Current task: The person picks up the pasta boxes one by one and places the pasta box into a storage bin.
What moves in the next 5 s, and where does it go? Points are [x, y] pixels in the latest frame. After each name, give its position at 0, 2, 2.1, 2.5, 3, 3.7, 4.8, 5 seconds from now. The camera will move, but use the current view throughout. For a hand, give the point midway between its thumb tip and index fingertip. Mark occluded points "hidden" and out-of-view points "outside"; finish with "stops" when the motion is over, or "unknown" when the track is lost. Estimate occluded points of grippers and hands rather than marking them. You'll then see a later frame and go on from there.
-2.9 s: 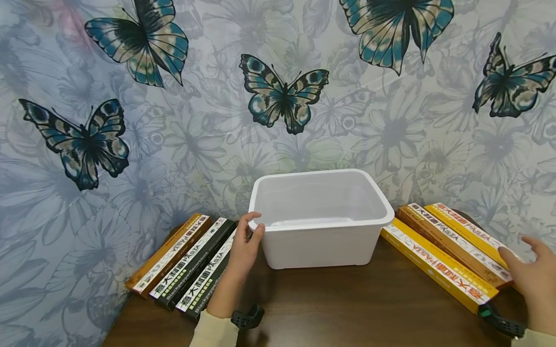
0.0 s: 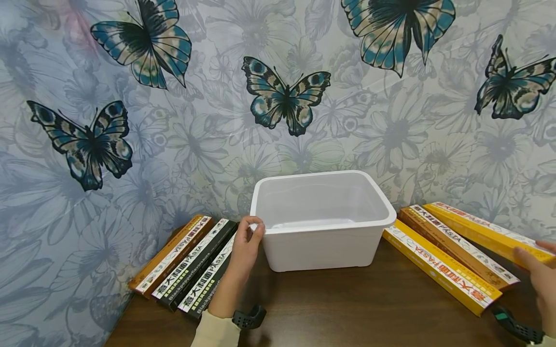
yellow pasta box: [491, 234] hidden [452, 190] [431, 197] [400, 206] [374, 204] [351, 211] [350, 213]

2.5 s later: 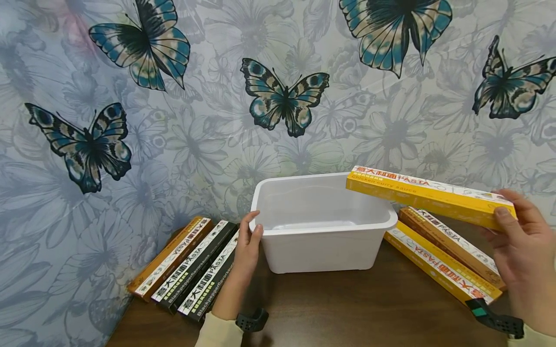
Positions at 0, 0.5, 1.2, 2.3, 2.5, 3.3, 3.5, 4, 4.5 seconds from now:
yellow pasta box: [430, 197] [400, 206] [374, 204] [350, 211] [349, 213] [341, 215] [338, 217] hidden hidden
right hand: [501, 200] [466, 198] [427, 189] [376, 188] [372, 190] [358, 201] [355, 204] [354, 208] [360, 201]

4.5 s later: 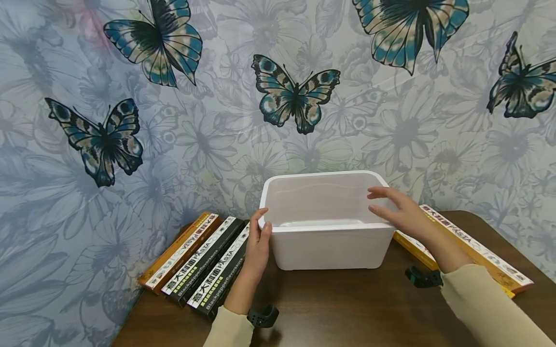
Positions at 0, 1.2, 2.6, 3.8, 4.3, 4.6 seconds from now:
right hand: [370, 199] [414, 208] [497, 238] [511, 260] [512, 266] unknown

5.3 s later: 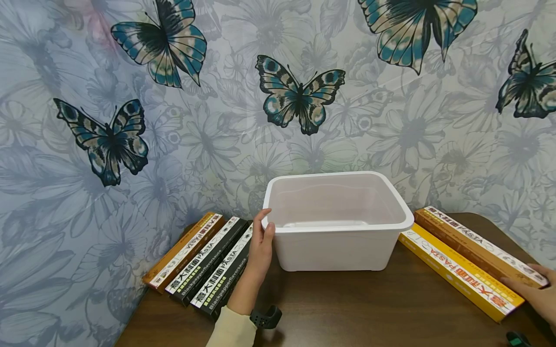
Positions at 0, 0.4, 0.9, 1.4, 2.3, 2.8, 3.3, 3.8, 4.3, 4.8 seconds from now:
brown pasta box: [478, 249] [481, 245] [486, 241] [487, 240] [488, 235] hidden hidden hidden [438, 197] [412, 196]
right hand: [529, 274] [535, 263] [544, 249] [549, 248] [542, 245] unknown

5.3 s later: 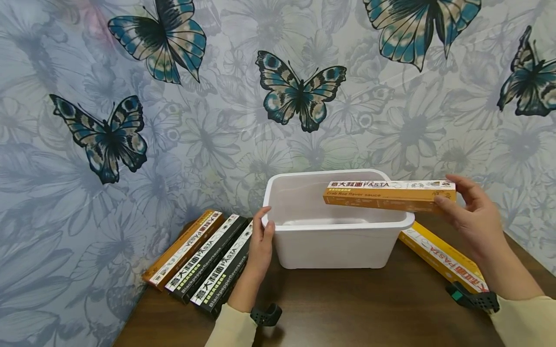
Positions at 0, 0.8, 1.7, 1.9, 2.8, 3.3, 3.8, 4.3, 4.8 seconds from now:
brown pasta box: [389, 195] [365, 206] [345, 209] [340, 210] [328, 219] stops
right hand: [445, 186] [397, 189] [376, 196] [371, 197] [368, 194] [374, 186] [392, 181] [422, 190] [448, 213]

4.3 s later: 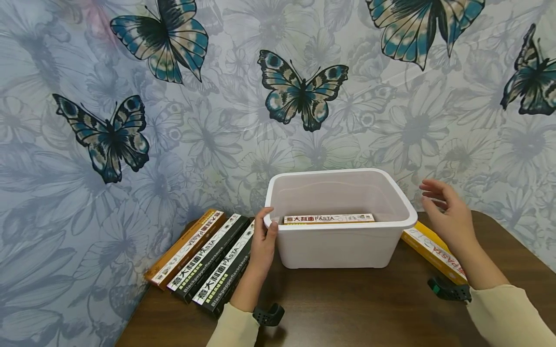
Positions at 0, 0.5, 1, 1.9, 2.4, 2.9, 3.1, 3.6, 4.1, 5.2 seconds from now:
yellow pasta box: [447, 262] [447, 262] [447, 262] [447, 262] [447, 262] [461, 268] [463, 266] [465, 262] [468, 261] [478, 245]
right hand: [425, 189] [451, 213] [459, 231] [474, 256] [486, 266] [485, 270] [489, 269] [495, 271] [502, 273] [530, 245]

